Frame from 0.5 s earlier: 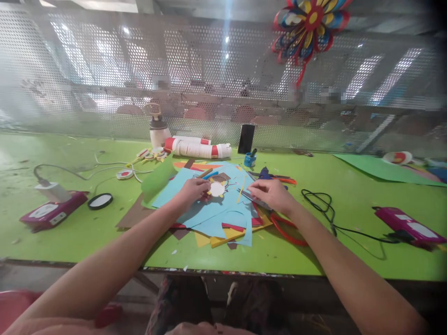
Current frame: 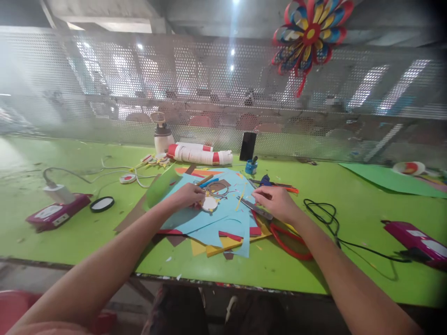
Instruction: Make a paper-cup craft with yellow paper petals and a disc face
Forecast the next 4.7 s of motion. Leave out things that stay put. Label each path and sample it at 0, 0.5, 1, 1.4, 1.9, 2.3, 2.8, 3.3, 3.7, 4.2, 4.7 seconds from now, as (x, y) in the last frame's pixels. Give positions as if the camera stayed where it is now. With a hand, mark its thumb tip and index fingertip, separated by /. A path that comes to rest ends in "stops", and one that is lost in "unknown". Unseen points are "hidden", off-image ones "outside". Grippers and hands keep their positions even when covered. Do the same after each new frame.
white paper disc with yellow petals: (210, 203) (205, 201) (206, 202) (206, 202) (208, 200) (206, 201) (205, 201) (204, 201) (205, 203) (130, 210) (120, 210)
left hand: (205, 199)/(205, 204) (204, 197)/(201, 200) (202, 192)/(200, 188) (200, 198)/(196, 199) (209, 191)/(206, 195) (219, 215)/(219, 214) (221, 229)/(223, 227) (192, 191)/(188, 194) (196, 202)/(195, 203) (124, 204)/(120, 211) (111, 205)/(110, 209)
right hand: (255, 195)/(252, 200) (250, 199)/(248, 202) (246, 201)/(245, 205) (251, 195)/(249, 199) (260, 240)/(242, 224) (257, 236)/(239, 227) (256, 236)/(252, 238) (254, 237)/(255, 242) stops

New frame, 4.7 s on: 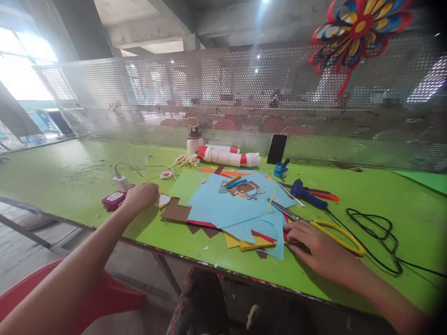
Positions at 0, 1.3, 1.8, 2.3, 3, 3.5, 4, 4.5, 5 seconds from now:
yellow paper sheet: (250, 244) (259, 237) (260, 230) (257, 232) (252, 240) (256, 240) (263, 232) (258, 233) (256, 234)
light blue paper with circular cutout: (255, 227) (255, 227) (273, 220) (265, 217) (269, 222) (270, 217) (268, 206) (270, 200) (269, 201)
left hand: (158, 196)/(156, 199) (260, 244)/(262, 237) (246, 228)/(249, 234) (228, 227)/(245, 211) (247, 231)/(259, 221) (253, 226)/(255, 224) (248, 211)/(246, 216) stops
right hand: (290, 243)/(291, 248) (291, 237)/(291, 243) (295, 237)/(292, 238) (296, 233)/(293, 235) (296, 235)/(295, 238) (298, 236)/(293, 237) (304, 236)/(301, 241) (296, 247)/(286, 235) (283, 251)/(281, 230)

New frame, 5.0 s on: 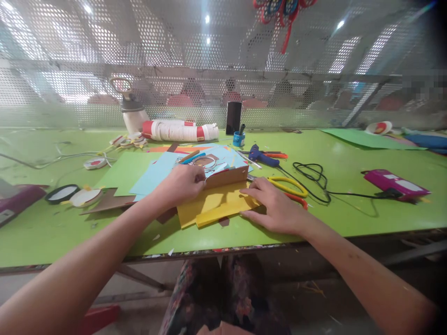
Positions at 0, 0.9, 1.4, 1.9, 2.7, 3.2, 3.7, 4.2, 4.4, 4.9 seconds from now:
yellow paper sheet: (218, 205) (217, 207) (215, 213) (215, 210) (218, 170) (219, 200) (219, 203) (220, 219) stops
light blue paper with circular cutout: (222, 165) (218, 175) (219, 191) (213, 183) (212, 186) (212, 188) (216, 189) (220, 189) (210, 196) (210, 196)
left hand: (204, 182)/(202, 186) (205, 185)/(204, 190) (196, 212)/(215, 194) (184, 172)/(183, 174) unknown
right hand: (243, 213)/(240, 194) (254, 205)/(249, 202) (254, 206)/(245, 200) (251, 206)/(247, 200) (247, 158)/(248, 160) (259, 197)/(257, 199) (262, 200)/(257, 197) (262, 220)/(256, 215) (264, 220)/(257, 212) (258, 217)/(254, 213)

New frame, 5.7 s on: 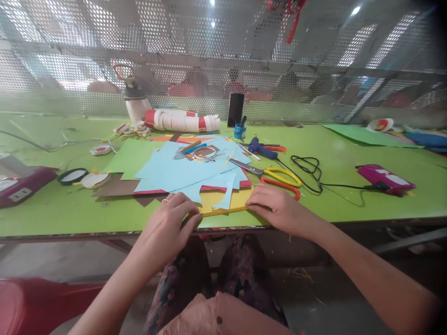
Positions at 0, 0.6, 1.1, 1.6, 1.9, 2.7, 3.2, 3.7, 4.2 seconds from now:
yellow paper sheet: (220, 205) (216, 204) (228, 201) (229, 201) (232, 200) (232, 201) (230, 201) (227, 202) (225, 202)
light blue paper with circular cutout: (210, 182) (208, 181) (207, 171) (212, 183) stops
left hand: (199, 214)/(199, 219) (200, 214)/(201, 220) (200, 211)/(201, 218) (205, 212)/(209, 213) (206, 210)/(209, 210) (214, 222)/(217, 219) (216, 230)/(217, 220) (200, 222)/(208, 219) (198, 217)/(201, 221)
right hand: (250, 206)/(246, 211) (228, 192)/(221, 194) (220, 148)/(229, 153) (240, 166)/(239, 165) (263, 215)/(255, 208) (256, 199)/(253, 204) (262, 203)/(256, 204) (263, 207)/(254, 213) (254, 203)/(253, 210)

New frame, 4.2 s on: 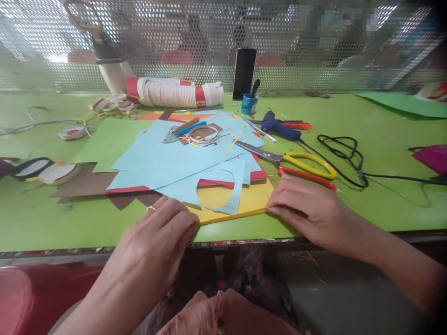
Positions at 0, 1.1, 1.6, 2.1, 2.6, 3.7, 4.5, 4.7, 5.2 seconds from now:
yellow paper sheet: (230, 205) (223, 209) (227, 208) (230, 206) (244, 204) (243, 200) (246, 200) stops
left hand: (192, 229)/(197, 232) (204, 220)/(202, 224) (207, 214)/(205, 220) (213, 216)/(206, 222) (214, 216)/(205, 223) (210, 221)/(210, 220) (207, 228)/(227, 220) unknown
right hand: (273, 208)/(271, 216) (239, 216)/(229, 204) (253, 205)/(247, 213) (254, 206)/(248, 213) (277, 204)/(270, 209) (287, 201)/(276, 200) (296, 206)/(277, 204) (293, 222)/(268, 208) (263, 253)/(254, 216)

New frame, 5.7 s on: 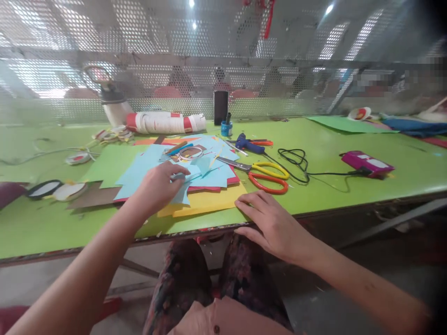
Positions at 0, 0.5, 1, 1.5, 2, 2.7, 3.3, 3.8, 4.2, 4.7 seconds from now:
yellow paper sheet: (206, 201) (201, 202) (202, 209) (194, 217) (193, 219) (198, 219) (198, 218) (192, 218) stops
light blue paper with circular cutout: (192, 172) (193, 185) stops
scissors with yellow and orange handles: (254, 170) (254, 170) (254, 170) (254, 170) (254, 170) (255, 170) (262, 165) (323, 282) (300, 273) (293, 274)
left hand: (186, 178)/(190, 176) (183, 242)/(194, 221) (203, 247)/(205, 223) (178, 267)/(188, 246) (214, 232)/(230, 239) (224, 231)/(229, 242) (231, 229)/(235, 238) (221, 233)/(226, 241) (220, 234)/(222, 244) (230, 236)/(235, 241)
right hand: (238, 231)/(235, 206) (238, 228)/(235, 207) (241, 232)/(235, 215) (241, 233)/(230, 232) (239, 237)/(227, 232) (268, 179)/(262, 172) (260, 171)/(261, 163) (356, 333)/(315, 281) (316, 301)/(291, 284) (306, 292)/(285, 285)

